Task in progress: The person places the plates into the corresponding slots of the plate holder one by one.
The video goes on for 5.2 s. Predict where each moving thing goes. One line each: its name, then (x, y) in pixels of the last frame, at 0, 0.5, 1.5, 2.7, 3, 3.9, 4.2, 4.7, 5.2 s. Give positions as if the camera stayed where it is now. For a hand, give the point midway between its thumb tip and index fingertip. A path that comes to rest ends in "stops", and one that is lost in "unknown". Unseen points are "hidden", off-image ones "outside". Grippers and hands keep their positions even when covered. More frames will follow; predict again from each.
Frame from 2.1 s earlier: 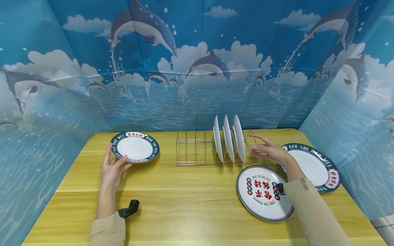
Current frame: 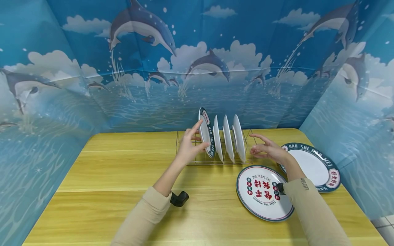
white plate with red characters: (265, 193) (265, 193) (265, 193) (265, 193) (265, 193) (261, 197) (255, 200) (241, 201) (209, 193)
left hand: (212, 131) (217, 135) (216, 139) (244, 181) (249, 182) (246, 187) (242, 188) (229, 187) (200, 179)

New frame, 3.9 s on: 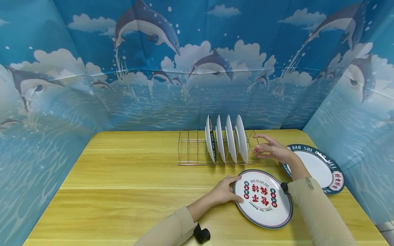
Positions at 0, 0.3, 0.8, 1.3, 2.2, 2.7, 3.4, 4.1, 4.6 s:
white plate with red characters: (263, 198) (258, 201) (243, 201) (211, 193) (178, 147) (183, 130) (197, 130) (199, 135) (201, 137)
left hand: (249, 188) (244, 189) (231, 188) (203, 178) (174, 141) (181, 124) (200, 125) (205, 129) (208, 132)

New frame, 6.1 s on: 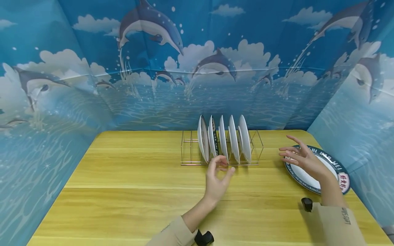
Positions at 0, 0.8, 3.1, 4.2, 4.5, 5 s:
large green-rimmed plate: (318, 170) (318, 170) (309, 171) (307, 167) (304, 162) (299, 155)
left hand: (237, 163) (282, 176) (288, 168) (286, 162) (283, 158) (281, 150)
right hand: (293, 143) (353, 163) (337, 180) (338, 174) (335, 168) (331, 162)

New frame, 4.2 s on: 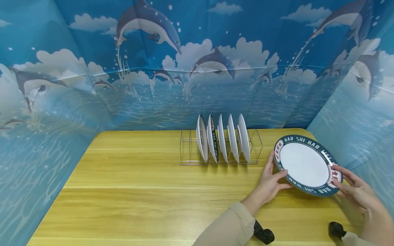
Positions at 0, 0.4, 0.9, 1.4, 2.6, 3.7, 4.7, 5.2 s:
large green-rimmed plate: (307, 165) (303, 160) (298, 153) (279, 132) (186, 109) (174, 124) (190, 127) (193, 133)
left hand: (285, 161) (282, 157) (280, 149) (262, 130) (167, 110) (166, 121) (193, 126) (199, 134)
right hand: (337, 173) (334, 167) (331, 161) unknown

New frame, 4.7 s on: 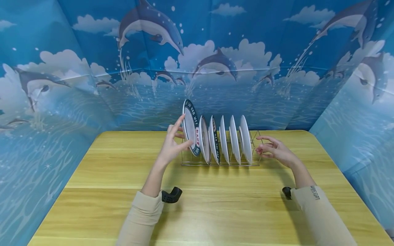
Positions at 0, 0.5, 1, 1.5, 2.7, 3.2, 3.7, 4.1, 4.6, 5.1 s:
small green-rimmed plate: (214, 140) (214, 140) (214, 140) (214, 140) (211, 140) (205, 139) stops
white plate with red characters: (204, 140) (204, 140) (204, 140) (204, 140) (201, 138) (196, 135) stops
large green-rimmed plate: (191, 128) (195, 135) (194, 137) (194, 137) (192, 133) (189, 129) (188, 129) (188, 129) (188, 129) (190, 126)
wire plate rack with plates: (221, 148) (221, 148) (221, 148) (221, 148) (217, 153) (214, 156) stops
left hand: (195, 128) (201, 135) (200, 139) (196, 142) (189, 141) (183, 134) (189, 146) (225, 166) (254, 175) (248, 174)
right hand: (265, 142) (265, 142) (264, 142) (264, 142) (263, 155) (254, 166) (263, 156) (261, 150) (259, 151) (257, 155)

